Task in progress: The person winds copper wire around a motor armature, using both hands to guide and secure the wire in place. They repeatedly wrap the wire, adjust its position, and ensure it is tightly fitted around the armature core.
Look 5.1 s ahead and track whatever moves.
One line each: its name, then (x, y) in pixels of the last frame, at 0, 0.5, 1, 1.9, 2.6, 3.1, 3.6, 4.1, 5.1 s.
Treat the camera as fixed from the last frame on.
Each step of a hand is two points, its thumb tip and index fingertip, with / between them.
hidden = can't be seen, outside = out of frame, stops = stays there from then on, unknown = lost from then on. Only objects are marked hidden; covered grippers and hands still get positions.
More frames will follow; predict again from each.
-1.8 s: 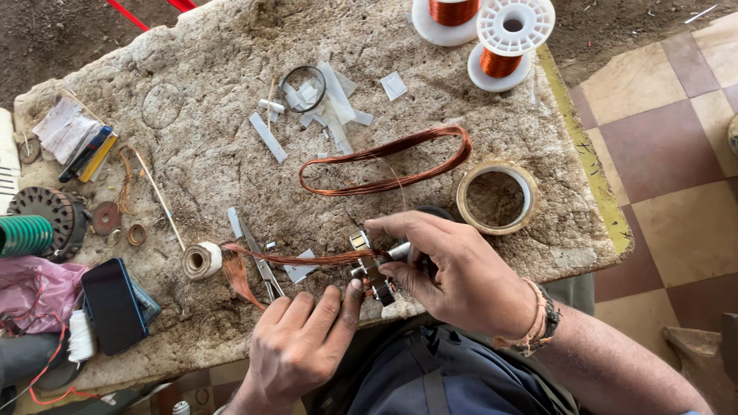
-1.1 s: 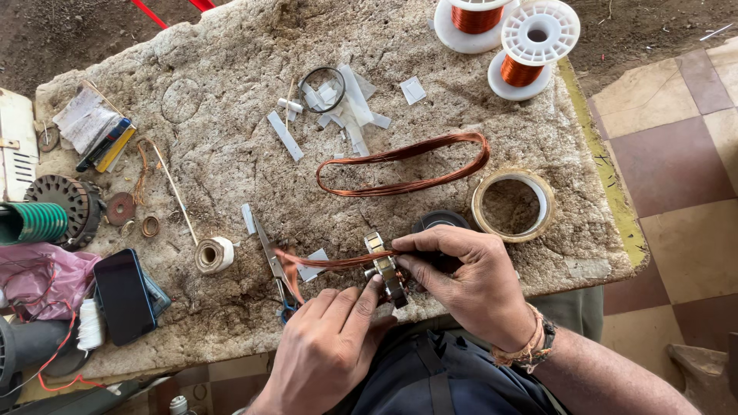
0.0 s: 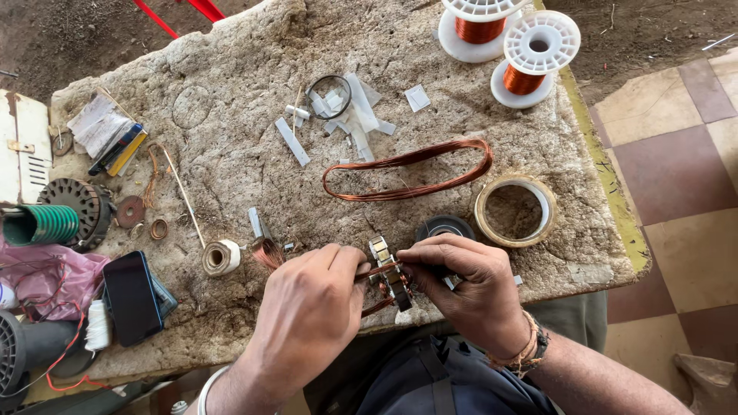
copper wire coil: (268, 256) (259, 267) (256, 280) (271, 271) (283, 262) (277, 273) (281, 277) (278, 276) (283, 267)
left hand: (357, 283)/(354, 265) (366, 279)/(356, 254) (375, 298)/(357, 282) (399, 298)/(380, 286) (393, 298)/(383, 283) (384, 287)/(374, 281) (383, 287)/(375, 276) (366, 298)/(372, 270) (390, 320)/(381, 294)
right hand: (407, 272)/(403, 254) (410, 270)/(406, 246) (409, 279)/(405, 259) (412, 284)/(406, 267) (408, 286)/(406, 266) (408, 285)/(405, 265) (406, 278)/(403, 262) (431, 261)/(425, 250) (411, 289)/(405, 269)

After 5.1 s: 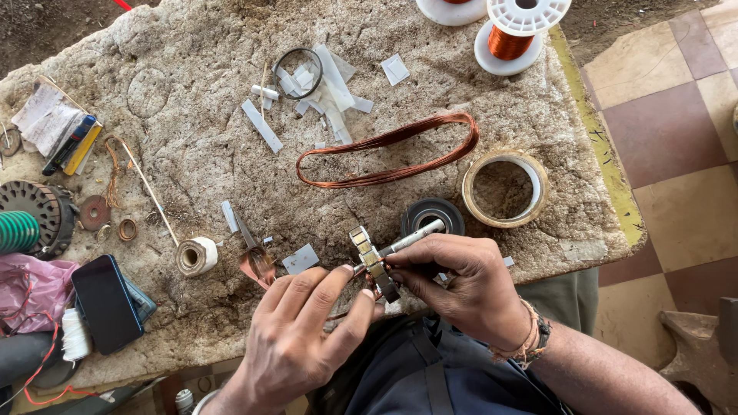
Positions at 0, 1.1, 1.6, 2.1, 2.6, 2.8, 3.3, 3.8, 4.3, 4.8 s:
motor armature with shaft: (375, 264) (375, 262) (386, 254) (391, 249) (384, 248) (353, 259) (344, 243) (339, 242) (336, 246) (356, 247)
copper wire coil: (258, 266) (323, 292) (291, 302) (285, 294) (280, 289) (285, 288) (268, 295) (262, 281) (253, 278) (263, 275)
left hand: (378, 313)/(366, 287) (315, 327)/(285, 253) (220, 305)/(214, 262) (202, 287)/(191, 284) (207, 278)/(198, 276) (207, 278)/(196, 277) (205, 281)/(201, 276) (199, 294)/(168, 281) (334, 330)/(318, 305) (338, 301)/(323, 291)
right hand: (399, 278)/(391, 257) (397, 271)/(386, 252) (406, 263)/(397, 244) (413, 260)/(408, 239) (424, 238)/(420, 217) (405, 240)/(401, 219) (312, 285)/(298, 264) (313, 287)/(298, 269) (318, 277)/(301, 264) (331, 293)/(313, 286)

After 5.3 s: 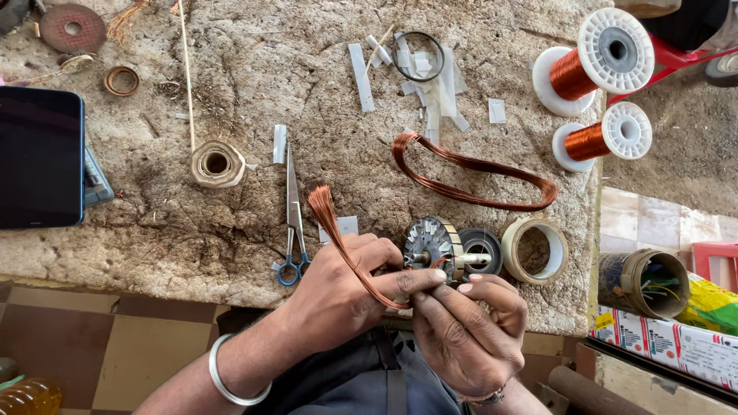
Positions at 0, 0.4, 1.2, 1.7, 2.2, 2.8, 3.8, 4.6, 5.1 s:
copper wire coil: (349, 251) (379, 248) (406, 212) (416, 199) (420, 209) (426, 202) (424, 211) (419, 213) (414, 215)
left hand: (413, 297)/(442, 275) (411, 290)/(441, 272) (411, 298)/(445, 280) (423, 305)/(442, 283) (425, 289)/(443, 278) (419, 295)/(448, 285) (414, 287)/(442, 278) (414, 286)/(436, 267) (406, 275)/(433, 255)
right hand: (419, 295)/(420, 292) (448, 305)/(457, 302) (460, 299)/(470, 291) (463, 305)/(475, 292) (466, 295)/(473, 284) (459, 299)/(467, 287) (459, 294)/(461, 282) (466, 278)/(473, 269) (461, 286)/(471, 286)

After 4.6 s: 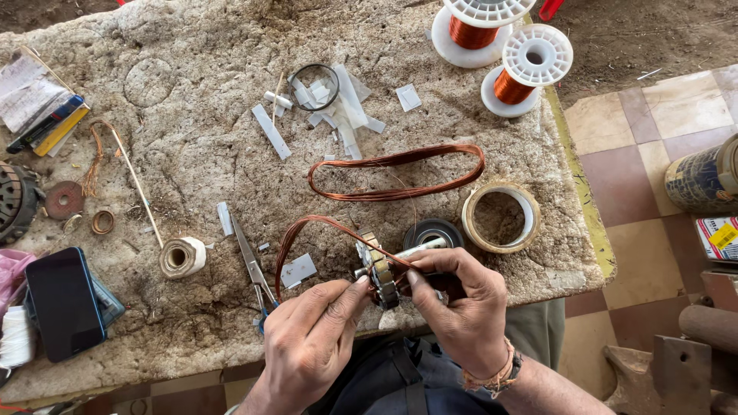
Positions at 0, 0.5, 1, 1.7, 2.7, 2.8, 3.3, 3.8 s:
copper wire coil: (334, 233) (331, 236) (332, 232) (330, 232) (381, 265) (381, 265) (379, 262) (367, 307)
left hand: (358, 301)/(361, 279) (349, 293)/(357, 268) (362, 300)/(370, 273) (361, 300)/(370, 277) (362, 282)/(361, 262) (365, 280)/(361, 262) (363, 281)/(357, 271) (373, 280)/(365, 267)
right hand: (412, 275)/(413, 264) (411, 284)/(416, 281) (411, 277)/(418, 272) (404, 268)/(407, 259) (404, 268)/(400, 254) (402, 268)/(400, 253) (401, 267)/(396, 252) (401, 269)/(394, 257)

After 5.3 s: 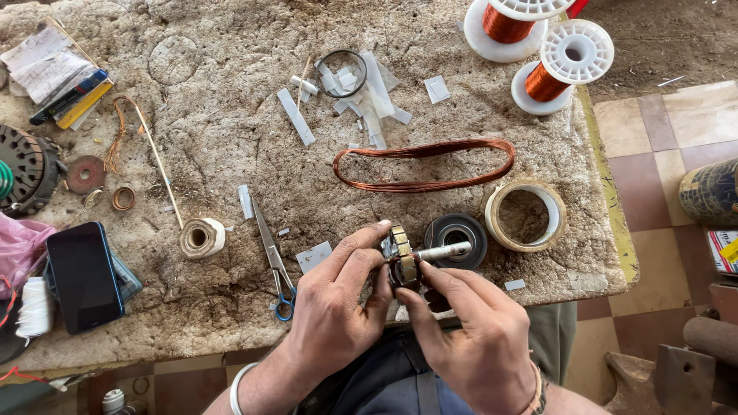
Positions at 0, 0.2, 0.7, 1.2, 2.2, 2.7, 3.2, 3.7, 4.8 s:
motor armature with shaft: (402, 257) (402, 258) (399, 261) (393, 263) (383, 253) (385, 254) (392, 259) stops
copper wire coil: (397, 259) (387, 280) (383, 272) (380, 323) (331, 304) (323, 300) (333, 303) (329, 298) (321, 286)
left hand: (385, 273)/(380, 261) (382, 269)/(377, 259) (376, 280)/(374, 268) (358, 299)/(367, 269) (292, 295)/(273, 275) (401, 347)/(385, 318) (366, 311)/(356, 252) (378, 308)/(384, 276) (396, 274)/(380, 229)
right hand: (409, 289)/(424, 262) (392, 289)/(419, 259) (390, 288)/(410, 268) (400, 286)/(429, 256) (376, 282)/(374, 267) (386, 287)/(380, 271) (387, 308)/(389, 298) (389, 304)/(384, 296) (361, 294)/(361, 281)

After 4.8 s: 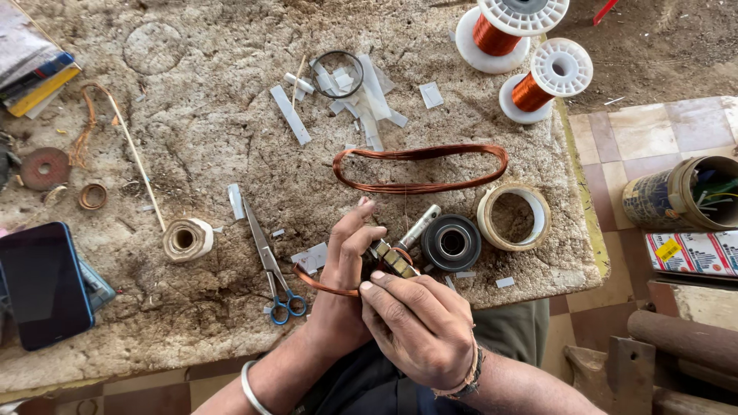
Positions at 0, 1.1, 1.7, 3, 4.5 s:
motor armature with shaft: (393, 258) (397, 254) (398, 258) (409, 262) (404, 268)
copper wire coil: (326, 287) (327, 278) (331, 283) (378, 228) (386, 259)
left hand: (395, 274)/(382, 230) (373, 314)/(375, 234) (378, 300)/(396, 285) (410, 304)/(408, 282) (403, 302)/(409, 297)
right hand: (366, 294)/(369, 281) (381, 296)/(384, 278) (384, 301)/(383, 289) (428, 291)/(428, 283) (435, 298)/(436, 288)

